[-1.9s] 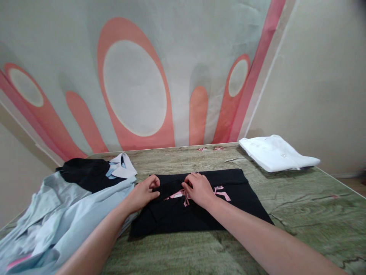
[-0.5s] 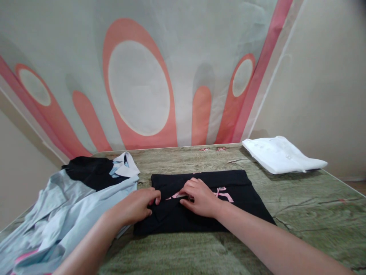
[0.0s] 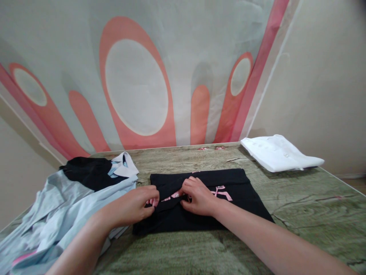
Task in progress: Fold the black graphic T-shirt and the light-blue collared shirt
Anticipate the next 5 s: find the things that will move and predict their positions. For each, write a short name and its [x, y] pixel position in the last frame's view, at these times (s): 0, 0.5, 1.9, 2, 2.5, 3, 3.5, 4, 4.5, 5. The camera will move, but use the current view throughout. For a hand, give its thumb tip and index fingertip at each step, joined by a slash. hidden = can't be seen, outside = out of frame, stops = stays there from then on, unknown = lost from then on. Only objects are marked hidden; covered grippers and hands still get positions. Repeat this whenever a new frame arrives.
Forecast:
left hand: [149, 207]/[155, 209] [156, 191]/[156, 191] [162, 185]/[161, 187] [162, 185]/[161, 187] [163, 186]/[160, 188] [163, 187]/[163, 183] [161, 188]/[161, 187] [158, 202]/[157, 197] [141, 209]/[152, 211] [152, 207]/[150, 207]
right hand: [184, 202]/[182, 198] [184, 198]/[179, 194] [187, 196]/[188, 196] [187, 196]/[188, 195] [184, 201]/[188, 198] [187, 199]/[184, 193] [186, 199]/[185, 192] [185, 201]/[186, 195] [190, 197]/[187, 196] [187, 196]/[184, 197]

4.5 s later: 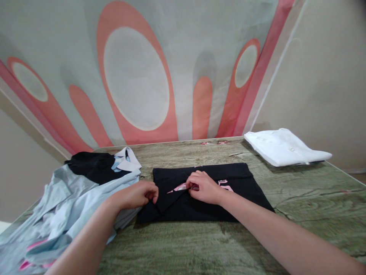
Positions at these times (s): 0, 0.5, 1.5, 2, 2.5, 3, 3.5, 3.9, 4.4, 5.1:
left hand: [144, 201]/[155, 204] [155, 200]/[153, 200] [149, 206]/[159, 202] [153, 199]/[155, 199] [151, 201]/[156, 199] [149, 199]/[159, 191] [158, 189]/[165, 183] [162, 184]/[166, 180] [164, 188]/[166, 186] [154, 202]/[161, 201]
right hand: [192, 191]/[189, 190] [189, 189]/[186, 191] [189, 190]/[186, 191] [190, 188]/[188, 190] [190, 188]/[187, 189] [190, 188]/[188, 189] [191, 188]/[186, 186] [189, 191]/[186, 186] [187, 192]/[187, 188] [188, 201]/[188, 195]

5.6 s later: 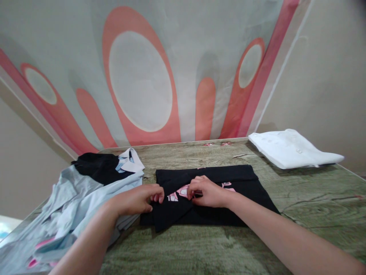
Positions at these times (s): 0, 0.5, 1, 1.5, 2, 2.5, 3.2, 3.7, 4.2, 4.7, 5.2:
left hand: [145, 210]/[161, 207] [152, 216]/[160, 211] [164, 187]/[161, 188] [167, 189]/[163, 184] [168, 186]/[166, 182] [161, 187]/[163, 185] [155, 190]/[162, 188] [163, 187]/[162, 189] [161, 196]/[160, 192] [161, 194]/[162, 190] [164, 189]/[163, 187]
right hand: [194, 202]/[191, 201] [193, 203]/[191, 200] [188, 197]/[190, 190] [186, 194]/[191, 189] [186, 195]/[191, 189] [187, 198]/[192, 190] [190, 206]/[192, 200] [191, 206]/[189, 205] stops

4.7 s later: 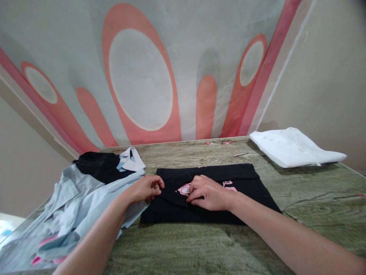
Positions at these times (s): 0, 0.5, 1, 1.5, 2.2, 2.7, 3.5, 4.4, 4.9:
left hand: [162, 193]/[163, 189] [165, 187]/[164, 185] [162, 191]/[167, 186] [168, 184]/[168, 182] [167, 188]/[169, 186] [169, 182]/[168, 183] [178, 193]/[182, 179] [157, 187]/[166, 189] [165, 189]/[172, 191]
right hand: [192, 204]/[189, 204] [193, 205]/[189, 205] [191, 200]/[186, 195] [187, 199]/[189, 191] [189, 197]/[187, 192] [188, 196]/[185, 190] [190, 194]/[188, 191] [191, 205]/[186, 204] [186, 205]/[190, 207]

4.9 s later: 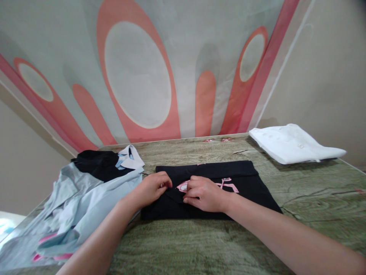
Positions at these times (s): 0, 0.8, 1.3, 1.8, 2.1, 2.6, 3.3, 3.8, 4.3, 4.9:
left hand: [163, 187]/[171, 189] [172, 194]/[174, 192] [172, 183]/[175, 184] [193, 199]/[195, 184] [186, 204]/[193, 197] [186, 194]/[189, 193] [178, 197]/[184, 196] [179, 202]/[183, 203] [186, 205]/[190, 200] [177, 194]/[180, 193]
right hand: [185, 203]/[188, 204] [188, 203]/[190, 202] [193, 178]/[190, 178] [197, 174]/[193, 175] [198, 180]/[193, 181] [193, 199]/[195, 194] [197, 195]/[194, 193] [199, 194]/[194, 193] [197, 192]/[192, 193] [192, 200]/[187, 197]

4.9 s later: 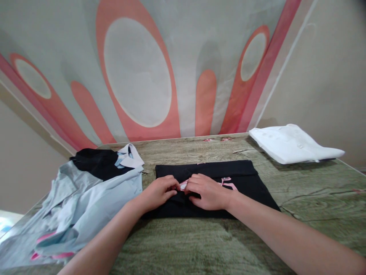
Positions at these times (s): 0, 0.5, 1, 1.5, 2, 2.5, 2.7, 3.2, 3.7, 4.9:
left hand: [177, 193]/[180, 192] [178, 196]/[181, 192] [162, 188]/[170, 191] [167, 189]/[172, 191] [178, 197]/[174, 191] [188, 190]/[191, 177] [190, 192]/[192, 177] [192, 195]/[193, 178] [191, 195]/[191, 177] [193, 177]/[195, 175]
right hand: [192, 199]/[187, 197] [191, 196]/[189, 195] [194, 199]/[190, 199] [189, 201]/[186, 203] [193, 197]/[187, 206] [201, 179]/[196, 187] [196, 192]/[192, 193] [197, 186]/[194, 190] [198, 185]/[195, 168] [254, 174]/[245, 172]

